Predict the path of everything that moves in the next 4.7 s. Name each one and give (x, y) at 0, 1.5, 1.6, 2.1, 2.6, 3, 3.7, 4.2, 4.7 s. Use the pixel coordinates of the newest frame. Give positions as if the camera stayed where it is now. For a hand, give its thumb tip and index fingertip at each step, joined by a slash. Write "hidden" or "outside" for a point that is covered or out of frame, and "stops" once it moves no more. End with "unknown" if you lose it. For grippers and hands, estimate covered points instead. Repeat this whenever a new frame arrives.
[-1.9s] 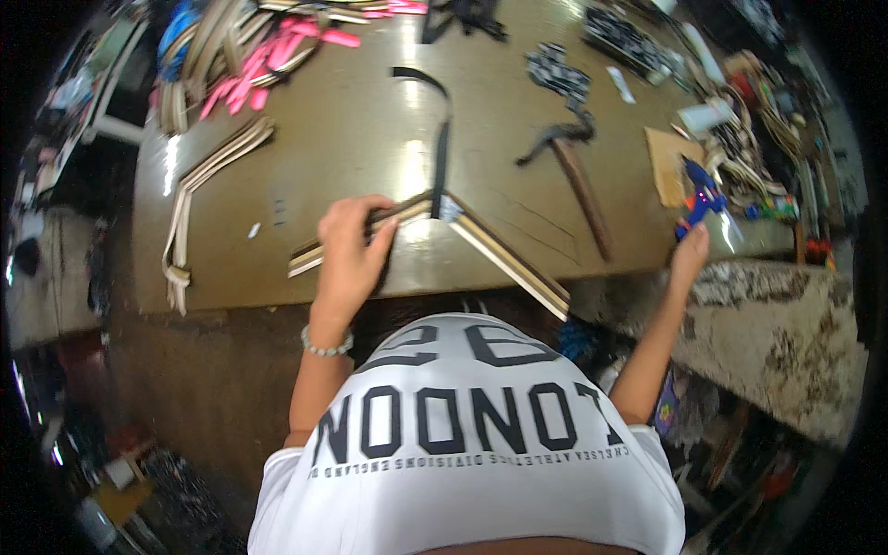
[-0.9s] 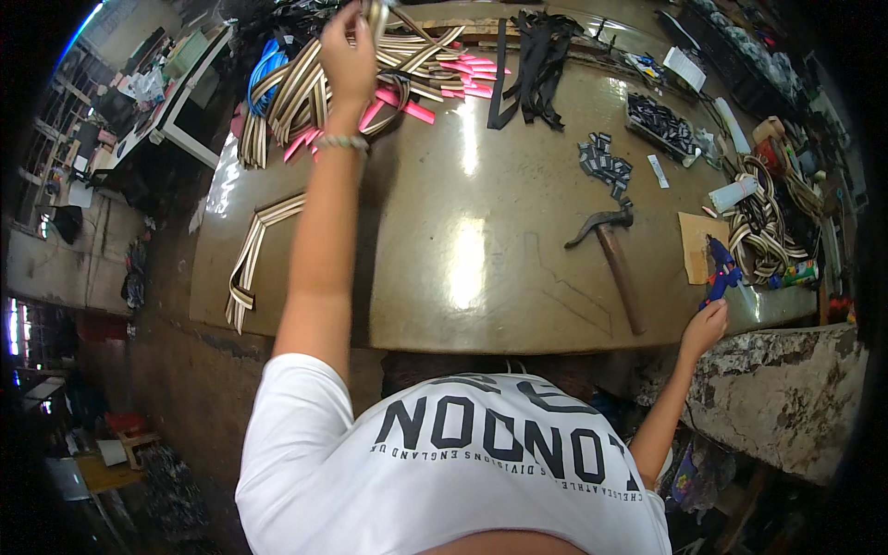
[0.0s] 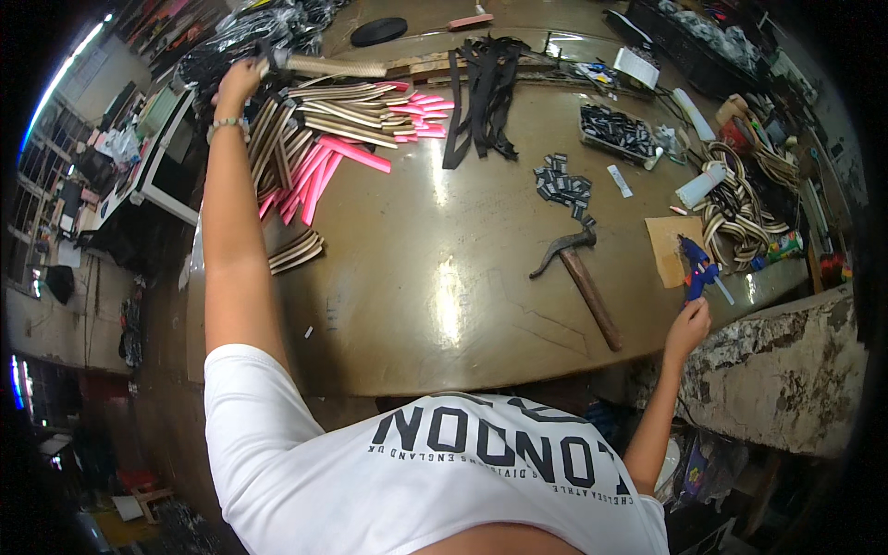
striped V-shaped strap with black ribbon: (277, 61) (282, 95) stops
black ribbon strip: hidden hidden hidden (452, 116) (396, 159) (414, 180) (438, 237) (393, 262) (406, 253)
black ribbon strip: hidden hidden hidden hidden (389, 174) (429, 166) (438, 229) (425, 314) (399, 88)
black ribbon strip: hidden hidden hidden hidden (421, 139) (402, 153) (382, 186) stops
left hand: (255, 68)/(252, 61) (439, 146)/(429, 141) (441, 153)/(428, 147) (450, 162)/(440, 157) (355, 196)/(348, 199) (382, 232)/(370, 233) (415, 316)/(410, 317) (322, 304)/(333, 303) (352, 313)/(359, 301)
right hand: (699, 298)/(690, 305) (399, 296)/(400, 273) (378, 277)/(384, 258) (377, 261)/(394, 254) (507, 341)/(500, 347) (511, 336)/(506, 341) (421, 299)/(420, 300) (478, 407)/(496, 401) (421, 17)/(413, 30)

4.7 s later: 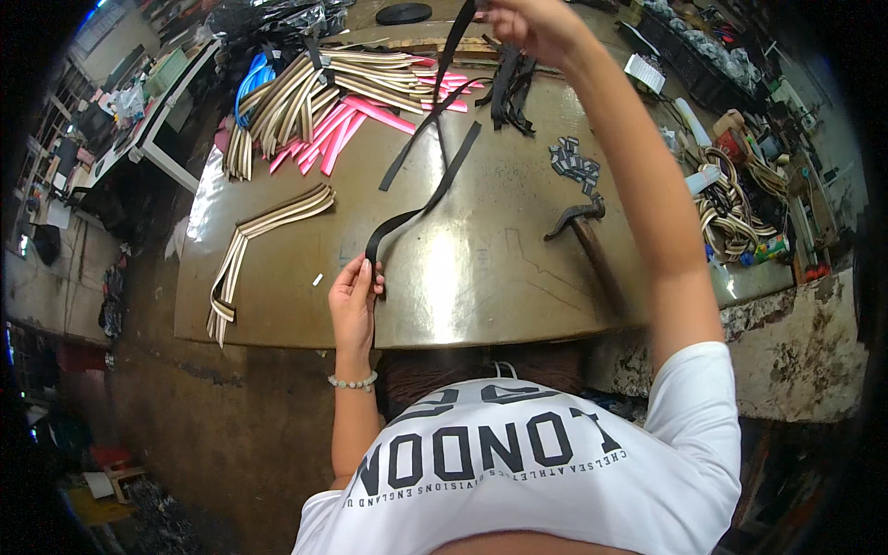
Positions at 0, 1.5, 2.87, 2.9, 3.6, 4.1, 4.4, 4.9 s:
blue hot glue gun: (695, 252) (695, 252) (535, 239) (535, 238) (611, 189) (694, 239) (683, 239) (683, 239)
black ribbon strip: (429, 205) (471, 232) (476, 246) (476, 246) (473, 233) stops
striped V-shaped strap: (241, 230) (241, 230) (241, 230) (241, 230) (241, 230) (243, 233) (245, 230) (448, 176)
left hand: (366, 262)/(373, 253) (470, 325)/(465, 308) (479, 325)/(476, 289) (479, 325)/(476, 289) (430, 288)/(414, 248) (241, 242)/(229, 244) (242, 240)/(229, 239) (381, 194)/(375, 164)
right hand: outside/(470, 2) (463, 144)/(473, 129) (531, 256)/(545, 219) (530, 256)/(543, 220) (613, 212)/(619, 196) (682, 263)/(698, 262) (631, 237)/(645, 223) (472, 189)/(497, 102)

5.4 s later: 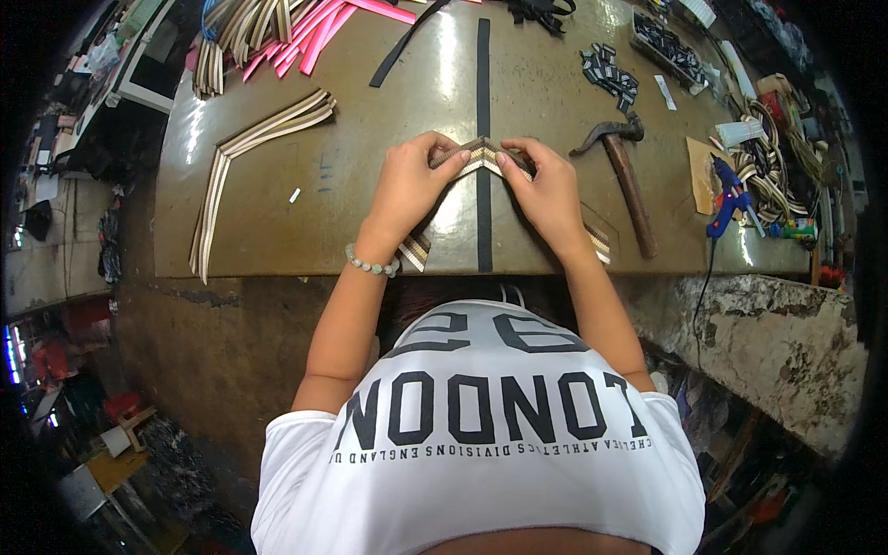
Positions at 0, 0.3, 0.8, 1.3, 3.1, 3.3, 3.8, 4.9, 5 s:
blue hot glue gun: (730, 194) (730, 194) (735, 190) (588, 127) (734, 211) stops
black ribbon strip: (483, 133) (483, 133) (483, 133) (483, 133) (483, 133) (483, 133) (496, 161) stops
striped V-shaped strap: (483, 154) (483, 155) (485, 153) (482, 153) (477, 151) (478, 152) (491, 183) stops
small black label: hidden hidden hidden hidden hidden (605, 66) (551, 171) (506, 190) (506, 190)
left hand: (466, 157)/(450, 153) (466, 157)/(452, 151) (464, 168)/(481, 151) (468, 162)/(460, 152) (462, 160)/(457, 151) (459, 161)/(454, 151) (474, 191)/(468, 180) (484, 234)/(486, 204) (485, 219)/(484, 202)
right hand: (501, 159)/(508, 145) (501, 162)/(499, 149) (720, 188)/(731, 216) (590, 141)/(605, 124) (595, 70)/(608, 75) (597, 65)/(609, 73) (560, 171)/(556, 162) (509, 192)/(512, 178) (509, 193)/(512, 179)

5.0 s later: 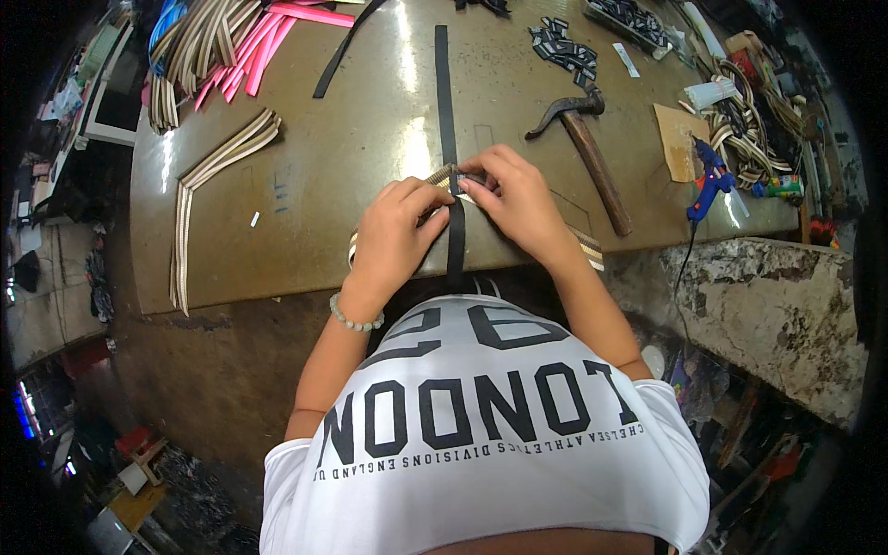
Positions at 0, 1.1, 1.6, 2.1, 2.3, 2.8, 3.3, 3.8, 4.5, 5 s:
wooden-handled hammer: (588, 153) (588, 153) (588, 153) (588, 153) (588, 153) (587, 144) (507, 191) (608, 157) stops
black ribbon strip: (451, 162) (449, 140) (448, 143) (447, 138) (448, 139) (446, 140) (444, 132) (450, 139) (440, 125) (431, 184)
striped V-shaped strap: (454, 179) (454, 181) (452, 181) (453, 181) (455, 181) (451, 185) (450, 184) (456, 181) (444, 185) (436, 168)
left hand: (444, 216)/(441, 199) (453, 193)/(452, 164) (449, 191)/(450, 161) (451, 193)/(450, 163) (450, 192)/(447, 163) (424, 208)/(428, 181) (412, 216)/(406, 189) (436, 208)/(433, 202) (427, 178)/(419, 165) (427, 174)/(422, 161)
right hand: (467, 186)/(468, 171) (474, 163)/(475, 135) (502, 209)/(469, 183) (536, 191)/(514, 161) (555, 191)/(538, 158) (583, 163)/(601, 150) (500, 224)/(518, 228) (607, 168)/(620, 156) (438, 174)/(442, 178) (454, 176)/(433, 145)

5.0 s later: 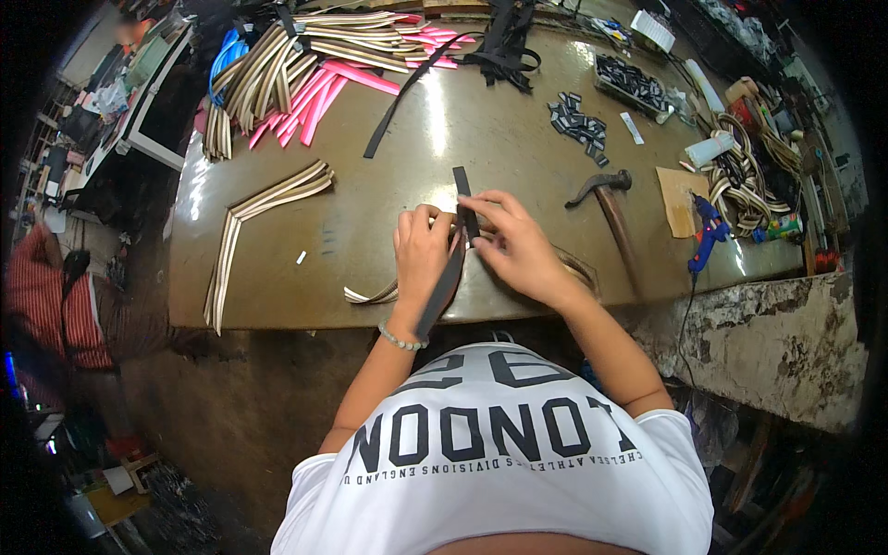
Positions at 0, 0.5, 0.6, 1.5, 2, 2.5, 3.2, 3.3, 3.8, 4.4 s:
blue hot glue gun: (710, 229) (710, 229) (710, 229) (601, 192) (535, 206) (595, 217) (711, 230) stops
black ribbon strip: (462, 243) (479, 256) (478, 257) (480, 262) (483, 264) (477, 263) stops
white fabric label: (631, 128) (631, 128) (631, 128) (631, 128) (631, 128) (631, 128) (631, 128) (631, 128) (631, 127) (540, 185)
left hand: (458, 234)/(455, 223) (460, 239)/(468, 220) (461, 238)/(469, 221) (458, 253)/(461, 240) (458, 252)/(459, 240) (456, 255)/(459, 240) (464, 284)/(458, 238) (456, 269)/(450, 236) (444, 256)/(446, 242) (462, 256)/(472, 244)
right hand: (481, 237)/(465, 209) (494, 263)/(482, 247) (491, 277)/(488, 268) (617, 200)/(614, 185) (527, 222)/(542, 194) (606, 233)/(607, 213) (601, 158)/(612, 156) (596, 156)/(609, 152) (632, 137)/(643, 133) (555, 204)/(547, 204)

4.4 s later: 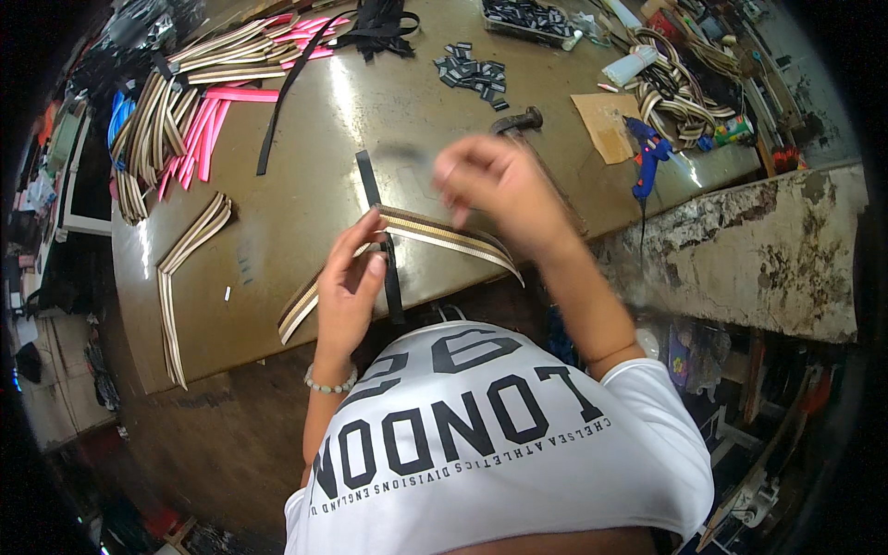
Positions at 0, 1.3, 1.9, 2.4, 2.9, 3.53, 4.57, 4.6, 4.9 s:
black ribbon strip: (386, 247) (383, 239) (383, 239) (383, 239) (383, 239) (383, 239) (380, 198) (380, 197) (374, 204)
striped V-shaped strap: (380, 219) (377, 216) (377, 216) (377, 216) (377, 216) (363, 215) (375, 232) stops
white fabric label: (409, 154) (388, 287) (379, 271) (377, 263) (364, 243) (345, 228) (342, 246) stops
left hand: (365, 250)/(375, 233) (396, 280)/(389, 269) (386, 259)/(396, 265) (399, 262)/(395, 255) (376, 246)/(367, 247) (357, 230)/(346, 234) (366, 242)/(359, 233) (366, 239)/(359, 233) (374, 234)/(360, 220)
right hand: (447, 167)/(440, 169) (403, 270)/(397, 262) (424, 255)/(407, 247) (412, 259)/(400, 248) (396, 234)/(402, 230) (371, 216)/(386, 213) (382, 197)/(366, 196) (382, 198)/(367, 195) (377, 190)/(367, 192)

